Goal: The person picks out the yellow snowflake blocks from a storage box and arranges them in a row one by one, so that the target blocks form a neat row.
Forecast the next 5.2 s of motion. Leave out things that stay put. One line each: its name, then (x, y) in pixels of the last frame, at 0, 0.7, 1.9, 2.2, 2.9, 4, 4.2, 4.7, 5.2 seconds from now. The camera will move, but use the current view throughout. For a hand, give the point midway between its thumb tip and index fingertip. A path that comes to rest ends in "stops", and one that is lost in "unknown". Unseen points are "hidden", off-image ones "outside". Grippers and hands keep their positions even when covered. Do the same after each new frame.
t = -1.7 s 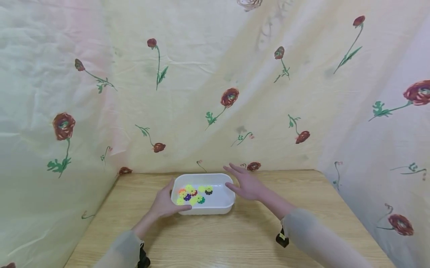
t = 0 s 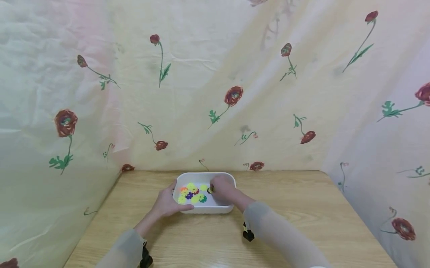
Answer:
yellow snowflake block: (210, 188) (218, 178) (243, 173) (246, 175) (247, 181) (244, 189) stops
right hand: (219, 192) (224, 181) (250, 175) (254, 177) (255, 183) (253, 191) stops

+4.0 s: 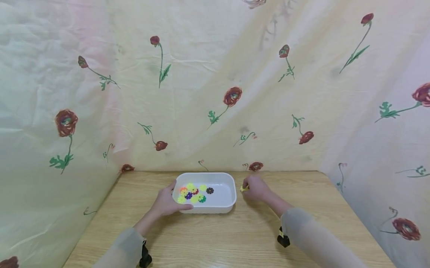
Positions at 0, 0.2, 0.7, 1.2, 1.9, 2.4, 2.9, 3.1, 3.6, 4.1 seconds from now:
right hand: (252, 191) (251, 192) (251, 194) (251, 194) (246, 177) (228, 176) (214, 181) (211, 184) (209, 188) (209, 191)

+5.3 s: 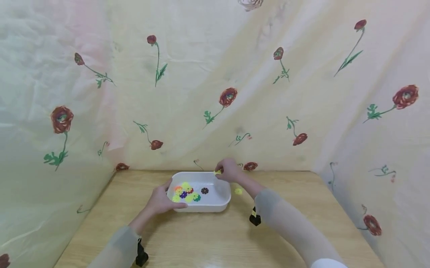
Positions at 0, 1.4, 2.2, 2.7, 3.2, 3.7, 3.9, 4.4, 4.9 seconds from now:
yellow snowflake block: (218, 173) (245, 179) (247, 186) (247, 191) stops
right hand: (223, 175) (252, 180) (254, 187) (254, 192) (253, 193) (253, 194) (254, 190) (247, 178) unknown

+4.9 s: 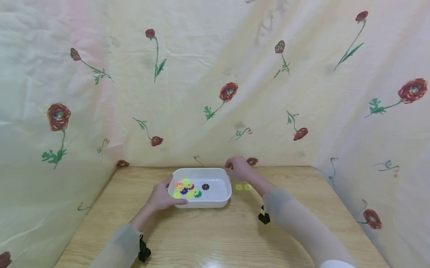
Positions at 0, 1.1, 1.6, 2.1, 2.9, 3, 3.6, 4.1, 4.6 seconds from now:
yellow snowflake block: (196, 192) (196, 192) (195, 191) (195, 190) (216, 167) (220, 166) (238, 169) (250, 176) (254, 184)

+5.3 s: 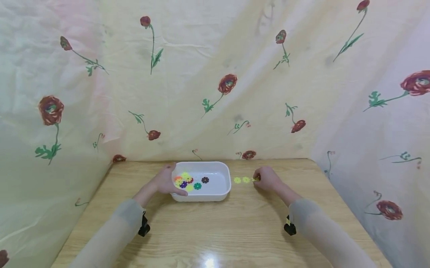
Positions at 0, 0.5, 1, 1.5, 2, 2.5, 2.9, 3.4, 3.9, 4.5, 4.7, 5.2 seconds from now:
yellow snowflake block: (189, 188) (189, 188) (189, 188) (189, 188) (189, 188) (189, 188) (189, 188) (188, 188) (189, 187) (202, 174) (209, 168) (228, 166)
right hand: (261, 181) (261, 181) (260, 176) (249, 164) (228, 162) (206, 174) (196, 182) (193, 191) (194, 190) (206, 177) (214, 172) (234, 167)

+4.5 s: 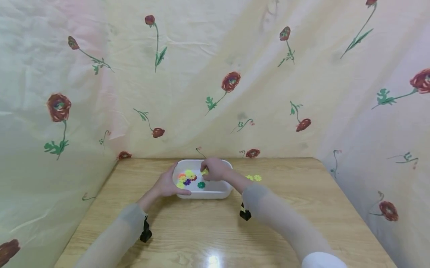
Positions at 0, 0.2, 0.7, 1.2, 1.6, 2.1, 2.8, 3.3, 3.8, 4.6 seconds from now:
yellow snowflake block: (205, 172) (212, 166) (231, 164) (247, 165) (257, 166) (263, 170) (265, 177) stops
right hand: (209, 175) (217, 170) (237, 165) (252, 166) (261, 168) (268, 171) (272, 178) (271, 179) (271, 179) (268, 172)

